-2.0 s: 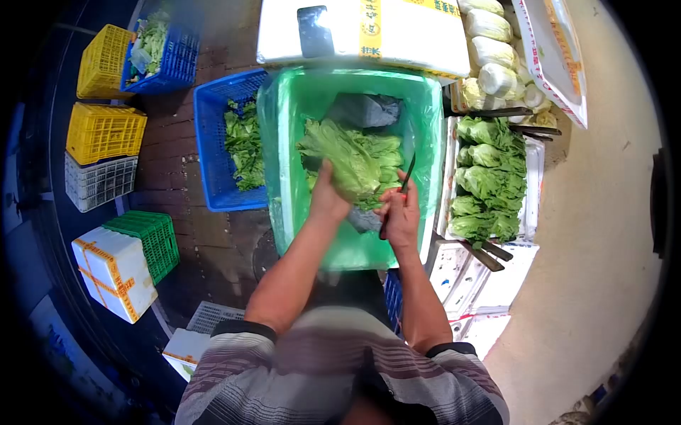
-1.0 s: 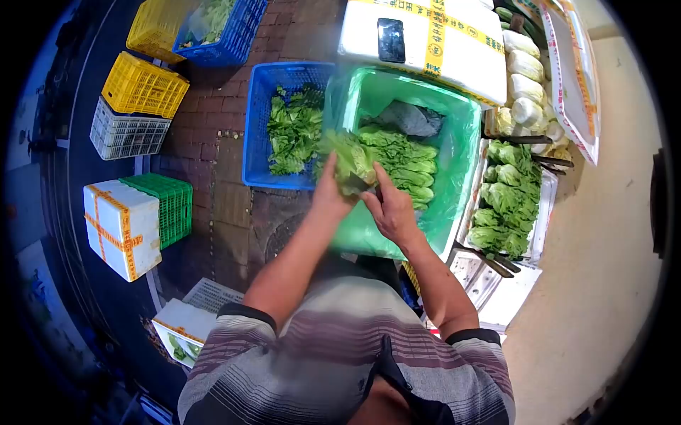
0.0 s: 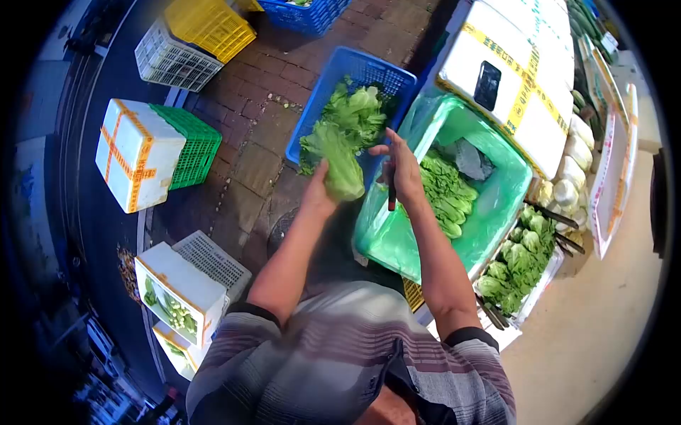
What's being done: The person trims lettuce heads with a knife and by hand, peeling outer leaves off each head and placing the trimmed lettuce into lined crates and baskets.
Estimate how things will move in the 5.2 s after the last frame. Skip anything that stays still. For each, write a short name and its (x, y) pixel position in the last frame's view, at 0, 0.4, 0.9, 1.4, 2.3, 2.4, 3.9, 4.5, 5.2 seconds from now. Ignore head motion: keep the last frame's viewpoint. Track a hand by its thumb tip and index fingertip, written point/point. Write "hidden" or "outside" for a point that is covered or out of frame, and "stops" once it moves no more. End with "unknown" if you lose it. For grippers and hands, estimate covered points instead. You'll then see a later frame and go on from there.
knife with red and black handle: (392, 189) (377, 188) (379, 196) (385, 197) (364, 214) (356, 212) (370, 183) (365, 186) (372, 192)
green lettuce head: (337, 161) (340, 157) (343, 153) (345, 157) (305, 156) (305, 154) (316, 148) (333, 152) (346, 154)
left hand: (323, 158)/(336, 155) (324, 162)/(343, 150) (316, 170)/(332, 152) (337, 157)/(345, 150) (284, 160)/(314, 140) (284, 160)/(315, 138) (297, 153)/(322, 138) (333, 151)/(341, 153) (334, 152)/(352, 150)
right hand: (399, 139)/(386, 132) (358, 192)/(373, 172) (358, 193)/(374, 168) (373, 182)/(374, 179) (351, 175)/(349, 178) (346, 174)/(344, 179) (357, 181)/(360, 174) (359, 189)/(362, 176) (367, 186)/(371, 181)

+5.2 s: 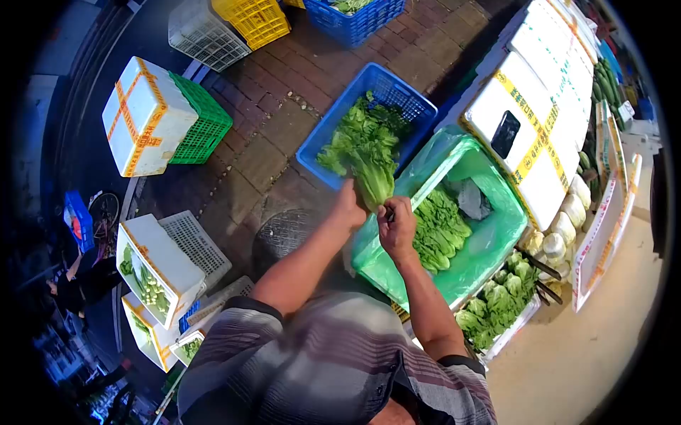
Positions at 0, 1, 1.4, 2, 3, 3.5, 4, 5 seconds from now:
knife with red and black handle: (387, 215) (400, 220) (401, 217) (391, 199) (382, 219) (382, 198) (389, 215) (381, 218)
green lettuce head: (369, 172) (383, 175) (364, 177) (362, 174) (358, 179) (352, 176) (363, 171) (381, 176)
left hand: (357, 168)/(374, 169) (360, 169)/(378, 165) (346, 169)/(366, 167) (351, 173)/(359, 166) (347, 172)/(358, 169) (344, 165)/(359, 170) (348, 171)/(370, 166) (360, 170)/(374, 162)
right hand: (383, 208)/(389, 204) (401, 202)/(400, 205) (403, 198)/(403, 198) (382, 198)/(383, 194) (394, 189)/(390, 191) (374, 198)/(380, 190) (386, 196)/(386, 190) (395, 188)/(391, 189)

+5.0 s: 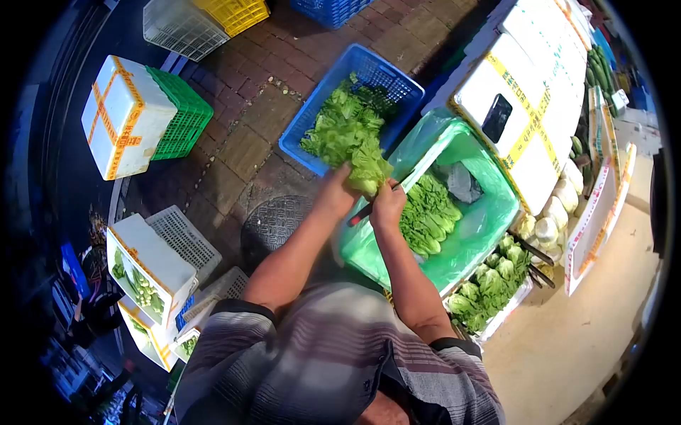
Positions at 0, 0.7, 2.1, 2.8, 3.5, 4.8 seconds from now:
knife with red and black handle: (368, 209) (375, 198) (360, 192) (360, 198) (394, 228) (509, 293)
green lettuce head: (367, 167) (353, 168) (323, 157) (333, 158) (361, 165) (532, 291)
left hand: (345, 162)/(359, 152) (339, 154)/(353, 159) (326, 160)/(324, 153) (333, 157)/(345, 156) (348, 153)/(366, 154) (408, 240)/(399, 236)
right hand: (382, 178)/(378, 178) (364, 198)/(380, 177) (354, 185)/(363, 177) (366, 196)/(367, 185) (391, 192)/(390, 186) (532, 284)/(525, 286)

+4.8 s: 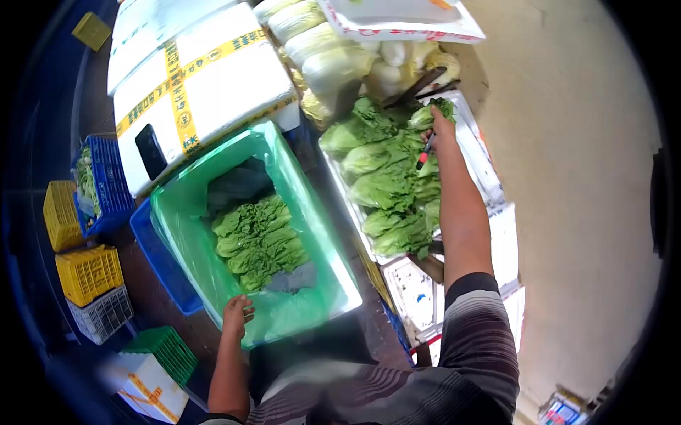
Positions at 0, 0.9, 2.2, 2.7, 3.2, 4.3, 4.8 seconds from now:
knife with red and black handle: (427, 151) (316, 293) (253, 262) (251, 267) (191, 315) (154, 335) (153, 330)
green lettuce head: (431, 116) (393, 115) stops
green lettuce head: (234, 221) (223, 228) (214, 226) (222, 248) (151, 303) (150, 316) (150, 328)
left hand: (242, 296)/(244, 296) (221, 231)/(215, 231) (226, 233)/(216, 233) (199, 275)/(195, 264) (144, 300)/(156, 288) (143, 312)/(153, 299) (141, 321)/(148, 307)
right hand: (431, 104)/(430, 117) (301, 269)/(301, 268) (245, 228)/(244, 235) (241, 260)/(240, 248) (159, 294)/(166, 275) (160, 341)/(141, 322) (154, 338)/(143, 332)

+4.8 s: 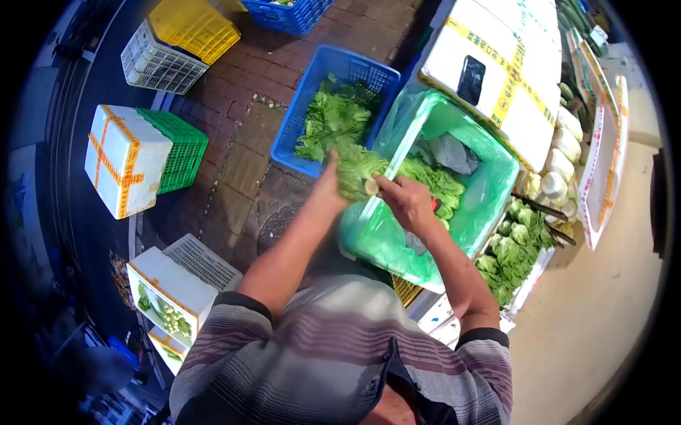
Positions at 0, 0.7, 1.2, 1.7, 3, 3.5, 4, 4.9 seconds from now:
knife with red and black handle: (410, 195) (336, 167) (343, 162) (365, 190) (398, 209) (424, 241) (453, 264) (480, 286)
green lettuce head: (358, 171) (315, 147) (307, 143) (352, 134) (382, 159) (402, 177) (429, 195) (497, 275)
left hand: (335, 148)/(362, 150) (272, 147)/(307, 128) (277, 140)/(303, 129) (297, 136)/(309, 127) (366, 142)/(395, 149) (395, 154)/(411, 167) (433, 186)/(432, 188) (441, 231)/(432, 222)
right hand: (382, 194)/(378, 177) (336, 173)/(338, 163) (325, 167)/(342, 140) (376, 155)/(360, 161) (392, 209)/(400, 202) (428, 207)/(422, 210) (444, 219)/(442, 213) (501, 280)/(496, 281)

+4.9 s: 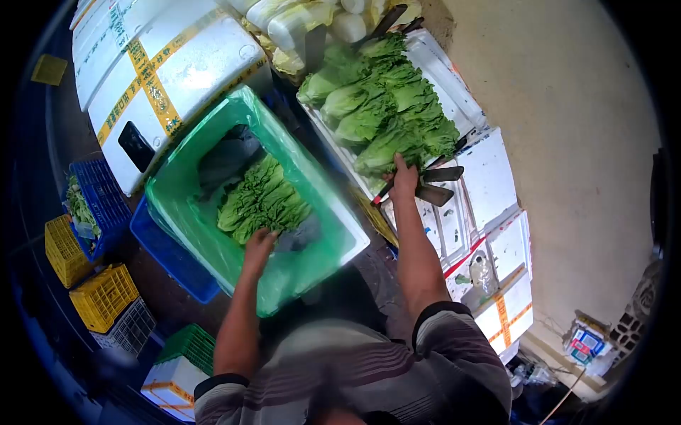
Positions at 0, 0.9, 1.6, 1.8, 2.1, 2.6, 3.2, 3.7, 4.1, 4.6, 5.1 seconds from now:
knife with red and black handle: (389, 188) (390, 219) (347, 243) (343, 249) (334, 265) (229, 274) (214, 326) (177, 315) (179, 325) (174, 329) (154, 320)
green lettuce head: (392, 152) (398, 172) stops
green lettuce head: (240, 207) (240, 207) (236, 201) (234, 201) (228, 201) (190, 255) (160, 304) (178, 300) (187, 299) (193, 303) (183, 312)
left hand: (273, 233)/(269, 229) (235, 214)/(221, 210) (241, 219)/(219, 205) (242, 218)/(215, 206) (233, 213)/(213, 204) (188, 276)/(199, 254) (141, 335)/(142, 307) (159, 321)/(167, 303) (165, 318)/(174, 302) (172, 318)/(181, 305) (169, 333)/(174, 317)
right hand: (398, 154)/(400, 157) (393, 176)/(391, 181) (336, 235)/(335, 231) (329, 237)/(329, 233) (314, 245)/(316, 238) (219, 288)/(220, 253) (185, 319)/(185, 306) (180, 324)/(168, 303) (186, 332)/(160, 312) (180, 331)/(162, 322) (155, 329)/(158, 315)

